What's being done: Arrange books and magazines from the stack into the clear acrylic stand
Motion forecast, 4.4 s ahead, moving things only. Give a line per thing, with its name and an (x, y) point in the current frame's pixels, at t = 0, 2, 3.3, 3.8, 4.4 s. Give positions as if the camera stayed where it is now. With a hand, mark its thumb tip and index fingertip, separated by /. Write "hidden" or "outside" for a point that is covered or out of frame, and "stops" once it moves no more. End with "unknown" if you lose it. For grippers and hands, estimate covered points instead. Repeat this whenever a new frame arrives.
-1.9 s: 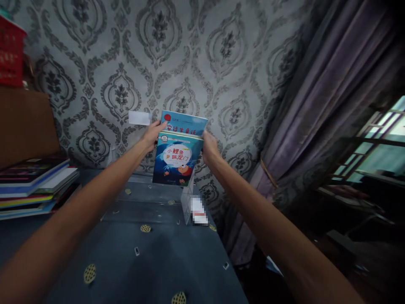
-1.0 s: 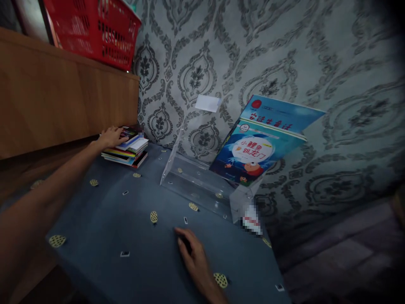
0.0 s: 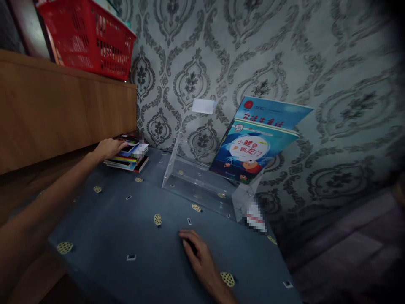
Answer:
purple and magenta book: hidden (122, 142) (119, 137) (125, 140) (126, 169)

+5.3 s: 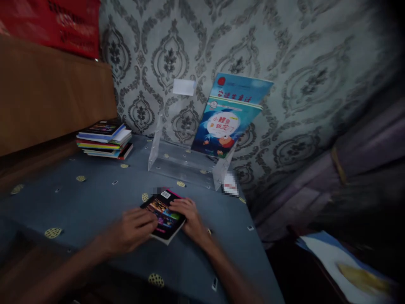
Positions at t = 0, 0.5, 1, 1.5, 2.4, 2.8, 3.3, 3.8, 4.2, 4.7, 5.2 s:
purple and magenta book: (163, 215) (173, 193) (173, 196) (172, 192) (179, 222) (179, 222) (178, 223) (175, 224) (175, 224) (176, 220) (176, 217)
left hand: (150, 230)/(160, 227) (153, 182)/(154, 186) (151, 173)/(154, 182) (179, 161)/(168, 167) (168, 200)/(169, 194) (167, 201)/(169, 196) (169, 199)/(171, 194) (168, 195)/(173, 192) (171, 201)/(174, 197) (171, 202)/(175, 198) (171, 198)/(175, 195)
right hand: (172, 215)/(166, 208) (190, 198)/(189, 197) (195, 193)/(189, 194) (188, 213)/(185, 207) (191, 203)/(195, 194) (170, 209)/(167, 196) (184, 205)/(185, 196) (182, 205)/(186, 196) (182, 212)/(181, 203) (190, 230)/(184, 225) (185, 256)/(180, 246)

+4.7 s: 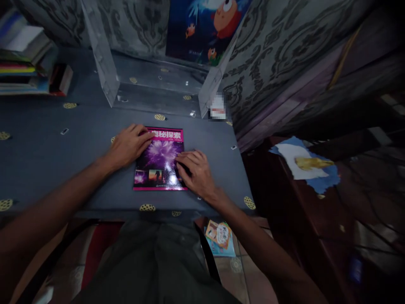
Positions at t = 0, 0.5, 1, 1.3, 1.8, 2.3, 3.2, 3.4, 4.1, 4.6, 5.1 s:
purple and magenta book: (161, 158) (160, 156) (159, 153) (160, 153) (161, 150) (155, 148) (143, 154) (143, 154) (147, 157) (147, 157) (153, 151)
left hand: (151, 141)/(156, 136) (151, 138)/(155, 133) (159, 135)/(162, 131) (158, 136)/(165, 132) (178, 173)/(185, 163) (179, 184)/(177, 179) (179, 148)/(169, 149) (180, 148)/(169, 149) (131, 156)/(154, 148) (128, 158)/(152, 148) (137, 152)/(155, 140)
right hand: (177, 164)/(171, 161) (175, 187)/(168, 179) (169, 141)/(165, 133) (179, 134)/(172, 129) (183, 133)/(173, 128) (181, 133)/(176, 126) (184, 130)/(178, 129) (187, 127)/(181, 126) (181, 139)/(178, 146) (179, 145)/(175, 148) (179, 134)/(174, 137)

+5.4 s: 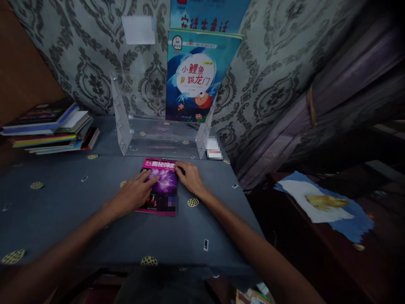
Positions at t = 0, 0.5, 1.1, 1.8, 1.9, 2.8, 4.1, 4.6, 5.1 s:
purple and magenta book: (158, 186) (157, 185) (158, 183) (158, 186) (158, 186) (157, 189) (162, 170) (163, 170) (173, 173)
left hand: (149, 187)/(159, 177) (169, 219)/(173, 205) (167, 212)/(170, 206) (153, 191)/(155, 177) (153, 187)/(153, 173) (146, 169)/(147, 165) (153, 174)/(159, 170) (151, 176)/(161, 175) (152, 107)/(159, 107)
right hand: (176, 169)/(172, 167) (176, 183)/(169, 177) (171, 202)/(168, 185) (168, 211)/(165, 185) (164, 196)/(164, 177) (164, 179)/(167, 167) (168, 180)/(172, 183) (168, 181)/(172, 183) (172, 184)/(174, 182)

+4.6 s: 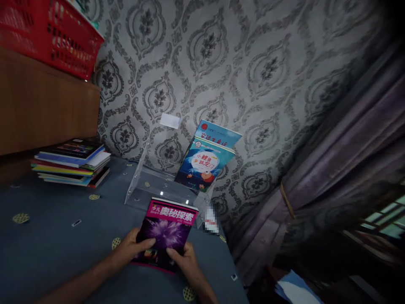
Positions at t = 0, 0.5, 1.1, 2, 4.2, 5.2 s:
purple and magenta book: (165, 234) (171, 239) (166, 240) (172, 240) (164, 233) (164, 234)
large black-covered book: (72, 149) (72, 149) (72, 149) (72, 149) (80, 149) (79, 147)
left hand: (157, 241)/(161, 240) (175, 175)/(177, 174) (184, 171)/(185, 155) (183, 168)/(183, 165) (85, 154)/(79, 153) (71, 149)/(79, 149)
right hand: (167, 249)/(167, 252) (169, 254)/(168, 252) (170, 255)/(169, 255) (170, 251)/(170, 256) stops

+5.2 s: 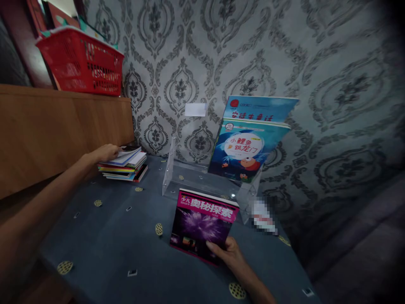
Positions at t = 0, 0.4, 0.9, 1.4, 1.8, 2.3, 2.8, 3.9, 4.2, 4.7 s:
purple and magenta book: (201, 225) (205, 226) (206, 227) (201, 225) (199, 226) (198, 228) (198, 227) (199, 222) (208, 227) (209, 221)
left hand: (119, 153)/(124, 153) (118, 155)/(125, 151) (122, 166)/(125, 158) (124, 164)/(124, 159) (176, 175)/(180, 171) (222, 147)/(218, 145) (223, 147)/(214, 149) (187, 224)/(190, 222) (191, 230)/(192, 228) (193, 232)/(193, 231)
right hand: (207, 242)/(212, 252) (206, 241)/(212, 252) (206, 241)/(213, 253) (206, 243)/(210, 252) (207, 245)/(211, 252) (209, 248)/(210, 253) (209, 247)/(212, 253) (207, 241)/(209, 249) (204, 254)/(200, 244) (206, 243)/(203, 234)

